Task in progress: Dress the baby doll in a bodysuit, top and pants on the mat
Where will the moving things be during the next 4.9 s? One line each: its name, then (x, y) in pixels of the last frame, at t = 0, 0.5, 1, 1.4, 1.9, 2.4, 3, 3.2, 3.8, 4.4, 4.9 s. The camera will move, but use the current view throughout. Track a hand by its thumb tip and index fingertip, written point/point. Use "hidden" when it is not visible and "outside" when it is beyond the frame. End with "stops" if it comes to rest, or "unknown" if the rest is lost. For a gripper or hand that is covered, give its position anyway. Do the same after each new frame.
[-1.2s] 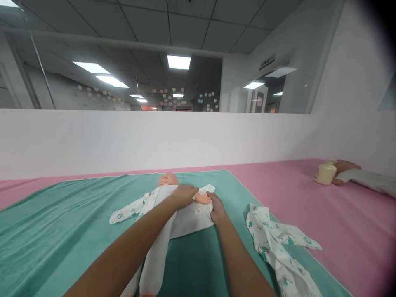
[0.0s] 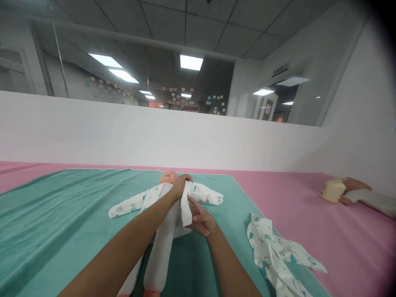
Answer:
baby doll: (163, 223) (160, 223) (160, 223) (160, 223) (160, 223) (159, 229) (157, 234) stops
white printed baby top: (170, 198) (168, 203) (172, 202) (170, 203) (168, 203) (169, 205) (168, 209) (168, 207) stops
left hand: (188, 184)/(193, 183) (161, 181)/(164, 183) (166, 203)/(168, 194) (156, 215)/(159, 208) (155, 218)/(163, 215) (152, 211)/(155, 200) (159, 231)/(161, 205) (151, 224)/(155, 211) (158, 225)/(163, 223) (147, 237)/(154, 229) (144, 235)/(150, 225)
right hand: (194, 220)/(187, 197) (198, 202)/(194, 193) (183, 217)/(178, 211) (174, 231)/(180, 223) (177, 237)/(181, 240) (176, 223)/(176, 211) (165, 191)/(165, 190) (169, 188)/(172, 190) (169, 185)/(170, 189) (161, 242)/(164, 215) (178, 237)/(162, 231)

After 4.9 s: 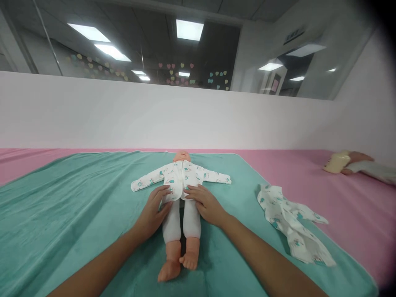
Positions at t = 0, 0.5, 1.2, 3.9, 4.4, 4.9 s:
white printed baby pants: (288, 216) (288, 216) outside hidden outside outside
right hand: (200, 202)/(185, 198) (274, 241)/(267, 224) unknown

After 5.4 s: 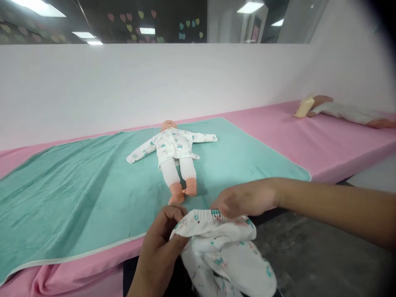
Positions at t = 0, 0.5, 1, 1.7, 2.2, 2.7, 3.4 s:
white printed baby pants: (223, 250) (212, 232) (173, 241) (176, 226) (167, 220) (168, 209) (180, 162)
left hand: (191, 228)/(181, 230) (122, 255)/(125, 245) (180, 203)/(162, 214) (175, 225)/(170, 226) (145, 219)/(161, 214) (155, 186)/(166, 182) (135, 118)/(149, 117)
right hand: (218, 230)/(222, 240) (253, 208)/(248, 213) (179, 251)/(174, 213) (186, 272)/(176, 242) (181, 266)/(159, 232) (174, 223)/(166, 204) (189, 123)/(179, 131)

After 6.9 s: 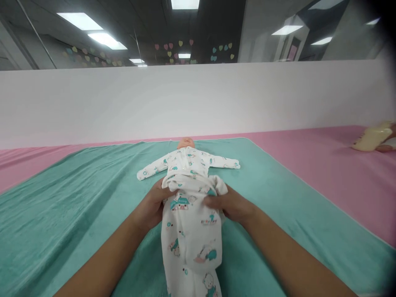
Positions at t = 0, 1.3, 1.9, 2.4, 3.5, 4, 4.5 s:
white printed baby pants: (192, 231) hidden hidden hidden (207, 263) (188, 218) (189, 215)

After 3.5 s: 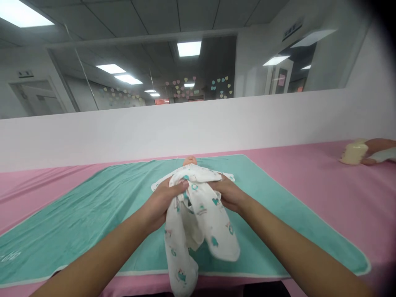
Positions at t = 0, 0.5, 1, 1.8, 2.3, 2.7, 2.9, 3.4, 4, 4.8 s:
white printed baby pants: (197, 216) (191, 212) (191, 209) (186, 220) (187, 215) (183, 221) (186, 221) (172, 245) (183, 295) (184, 273)
left hand: (191, 183)/(199, 179) (198, 182)/(197, 185) (196, 192)/(202, 191) (200, 194)/(203, 197) (188, 181)/(193, 176) (205, 202)/(204, 179) (197, 199)/(201, 192) (175, 208)/(173, 205) (172, 247)/(180, 246) unknown
right hand: (205, 185)/(195, 180) (206, 182)/(196, 189) (203, 187)/(198, 185) unknown

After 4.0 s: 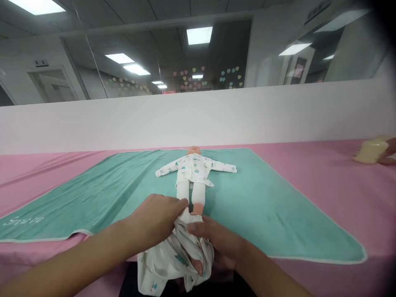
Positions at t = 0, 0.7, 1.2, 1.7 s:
white printed baby pants: (176, 254) (180, 243) (184, 219) (187, 223)
right hand: (188, 225)/(179, 233) (207, 220)/(205, 216) (206, 196)/(203, 191) (205, 200)/(206, 190)

